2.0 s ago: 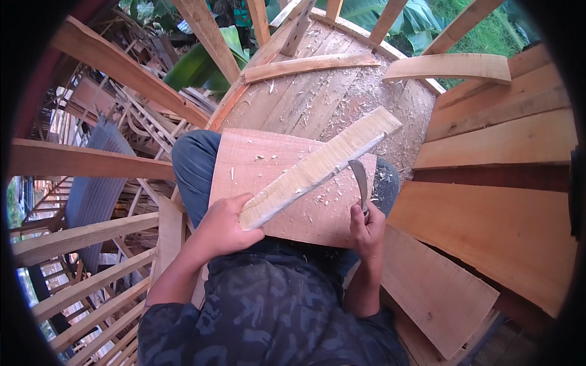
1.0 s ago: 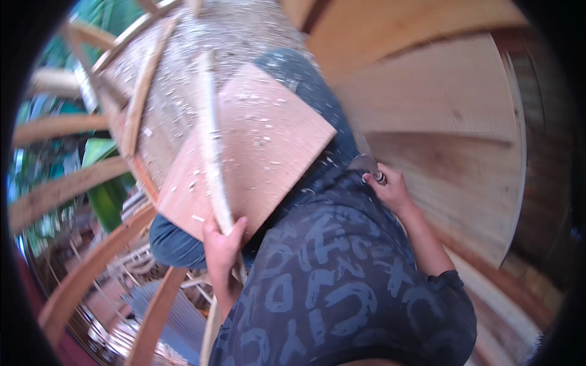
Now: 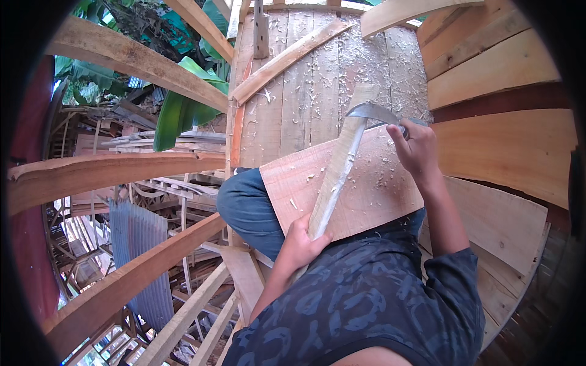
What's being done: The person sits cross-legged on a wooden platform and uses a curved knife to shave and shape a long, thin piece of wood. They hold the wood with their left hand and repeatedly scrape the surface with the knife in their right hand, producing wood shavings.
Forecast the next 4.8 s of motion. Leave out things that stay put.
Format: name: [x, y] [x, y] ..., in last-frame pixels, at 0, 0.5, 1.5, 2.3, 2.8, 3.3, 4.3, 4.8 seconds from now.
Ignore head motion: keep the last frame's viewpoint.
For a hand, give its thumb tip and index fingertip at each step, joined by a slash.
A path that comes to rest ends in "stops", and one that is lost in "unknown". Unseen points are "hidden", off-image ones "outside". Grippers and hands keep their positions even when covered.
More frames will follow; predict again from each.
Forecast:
long thin pale wooden slat: [333, 178] [338, 182] [337, 181] [341, 179] [351, 185] [348, 183] [349, 184] [351, 187]
curved knife: [382, 114] [373, 145] [369, 148] [360, 150] [394, 129] [376, 145] [379, 145] [400, 117]
left hand: [330, 235]/[322, 221] [333, 239]/[329, 232] [334, 246]/[323, 244] [337, 247]/[326, 243] [341, 254]/[330, 245] [341, 249]/[332, 244] [343, 251]/[334, 247] [343, 253]/[333, 248]
right hand: [386, 125]/[402, 135] [376, 154]/[401, 154] [373, 153]/[403, 150] [372, 152]/[395, 152] [400, 140]/[405, 156] [381, 156]/[401, 158] [380, 152]/[404, 152] [394, 131]/[416, 135]

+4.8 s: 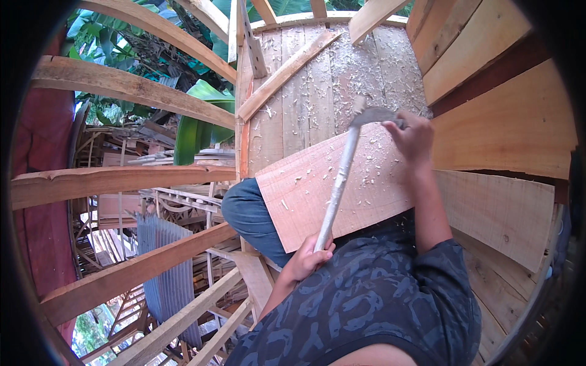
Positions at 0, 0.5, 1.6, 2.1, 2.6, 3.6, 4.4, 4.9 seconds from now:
long thin pale wooden slat: [339, 188] [333, 183] [338, 186] [337, 186] [339, 184] [337, 187] [334, 185] [327, 191]
curved knife: [381, 114] [354, 148] [375, 116] [362, 136] [365, 124] [366, 125] [361, 139] [353, 159]
left hand: [332, 252]/[325, 247] [330, 250]/[323, 247] [332, 252]/[327, 248] [332, 250]/[326, 249] [333, 252]/[327, 248] [336, 249]/[326, 247] [329, 250]/[322, 248] [311, 258]/[306, 249]
right hand: [374, 129]/[402, 131] [357, 157]/[380, 157] [371, 131]/[390, 135] [359, 143]/[389, 134] [365, 125]/[393, 121] [365, 133]/[395, 126] [363, 148]/[373, 171] [369, 186]/[372, 175]

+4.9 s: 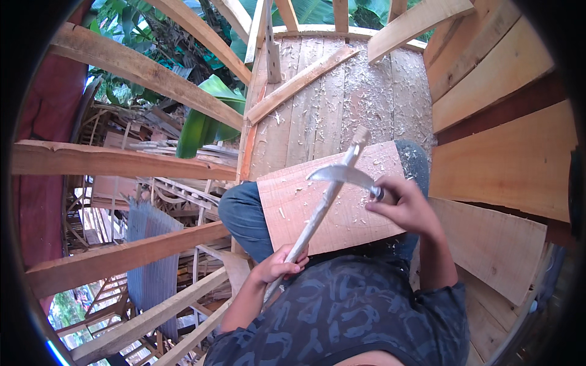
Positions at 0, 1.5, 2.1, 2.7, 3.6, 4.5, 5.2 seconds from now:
long thin pale wooden slat: [324, 205] [306, 205] [314, 196] [333, 178] [331, 186] [327, 189] [348, 195]
curved knife: [354, 177] [365, 167] [400, 149] [414, 149] [431, 144] [425, 142] [422, 164]
left hand: [301, 268]/[296, 259] [297, 278]/[288, 265] [288, 275]/[282, 260] [299, 276]/[290, 250] [292, 277]/[289, 257] [289, 277]/[288, 257] [312, 275]/[305, 255]
right hand: [366, 205]/[371, 195] [373, 202]/[372, 188] [400, 188]/[401, 168] [416, 202]/[407, 189] [427, 194]/[419, 177] [422, 191]/[412, 180] [419, 199]/[420, 189]

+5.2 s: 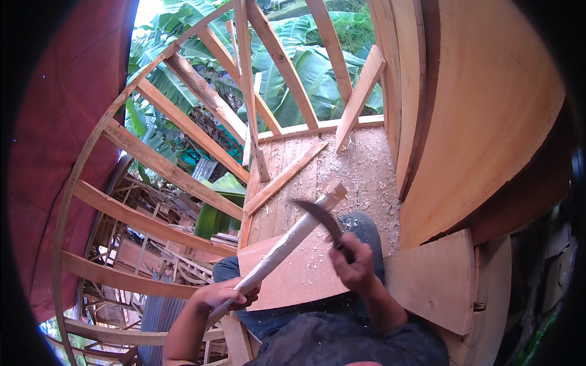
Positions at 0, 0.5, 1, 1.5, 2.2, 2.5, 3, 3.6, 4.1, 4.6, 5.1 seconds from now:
long thin pale wooden slat: [278, 253] [279, 250] [272, 237] [274, 242] [274, 239] [273, 240] [266, 237] [277, 237] [272, 242] [278, 247] [275, 251]
curved knife: [328, 222] [338, 212] [361, 205] [328, 210] [310, 240] [331, 212] [323, 207] [330, 214] [308, 241] [338, 224] [320, 244]
left hand: [246, 302]/[250, 293] [240, 303]/[250, 295] [240, 293]/[247, 282] [240, 294]/[249, 277] [236, 288]/[230, 270] [231, 292]/[229, 276] [228, 289]/[229, 274] [234, 289]/[235, 271] [229, 292]/[227, 277] [232, 295]/[233, 278] [228, 297]/[229, 280]
right hand: [331, 250]/[330, 242] [327, 246]/[326, 238] [336, 242]/[336, 238] [320, 247]/[319, 239] [321, 258]/[321, 248] [321, 252]/[323, 238] [325, 245]/[327, 227] [339, 243]/[335, 245] [315, 264]/[316, 267] [327, 261]/[329, 265] [318, 272]/[320, 270]

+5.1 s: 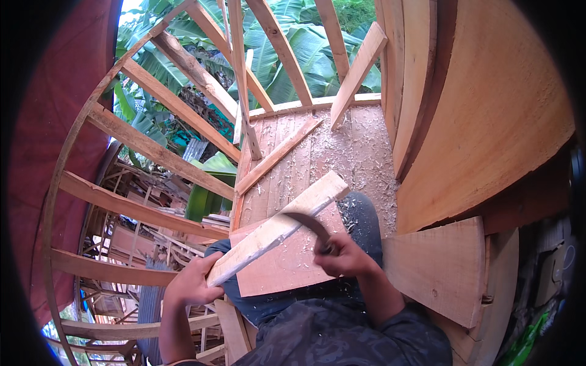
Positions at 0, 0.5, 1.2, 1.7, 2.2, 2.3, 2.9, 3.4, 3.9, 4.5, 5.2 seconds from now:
long thin pale wooden slat: [268, 235] [270, 237] [274, 231] [272, 232] [278, 237] [275, 231] [279, 235] [278, 233] [276, 236] [285, 241] [286, 232]
curved knife: [316, 228] [331, 212] [333, 199] [359, 191] [392, 189] [362, 205] [346, 217] [311, 243] [325, 233] [367, 196] [344, 202]
left hand: [221, 286]/[221, 268] [221, 294]/[221, 277] [229, 287]/[233, 267] [233, 288]/[234, 270] [231, 293]/[236, 276] [231, 290]/[233, 271] [226, 291]/[218, 273] [227, 292]/[217, 271] [221, 285]/[213, 266] [237, 289]/[231, 271] [238, 287]/[235, 267]
right hand: [315, 258]/[316, 256] [317, 244]/[323, 250] [322, 234]/[326, 240] [333, 225]/[336, 232] [354, 209]/[354, 217] [330, 228]/[334, 234] [329, 235]/[333, 244] [315, 257]/[323, 258] [319, 252]/[326, 255] [342, 217]/[347, 225] [324, 224]/[329, 234]

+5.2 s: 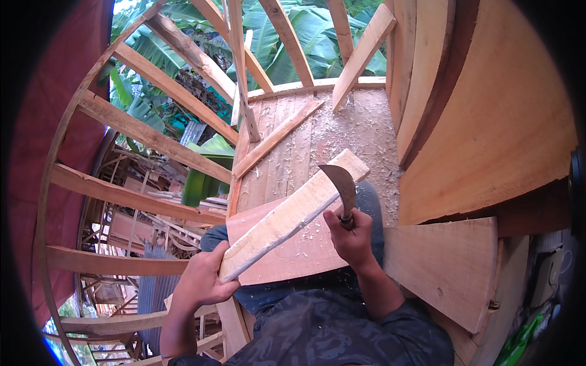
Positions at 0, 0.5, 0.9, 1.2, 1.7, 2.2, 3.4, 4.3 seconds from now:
long thin pale wooden slat: [284, 221] [286, 219] [289, 228] [276, 220] [277, 220] [277, 221] [296, 241] [281, 224]
curved knife: [346, 190] [353, 190] [365, 191] [337, 190] [360, 183] [336, 194] [397, 175] [343, 199]
left hand: [234, 280]/[231, 258] [236, 280]/[232, 254] [242, 287]/[240, 264] [234, 274]/[223, 256] [237, 278]/[230, 261] [233, 276]/[222, 259] [249, 295]/[245, 274] [241, 285]/[232, 270]
right hand: [325, 214]/[330, 223] [331, 218]/[339, 227] [340, 205]/[347, 213] [320, 220]/[330, 228] [338, 206]/[342, 218] [319, 218]/[331, 230] [365, 192]/[365, 210] [325, 224]/[335, 235]

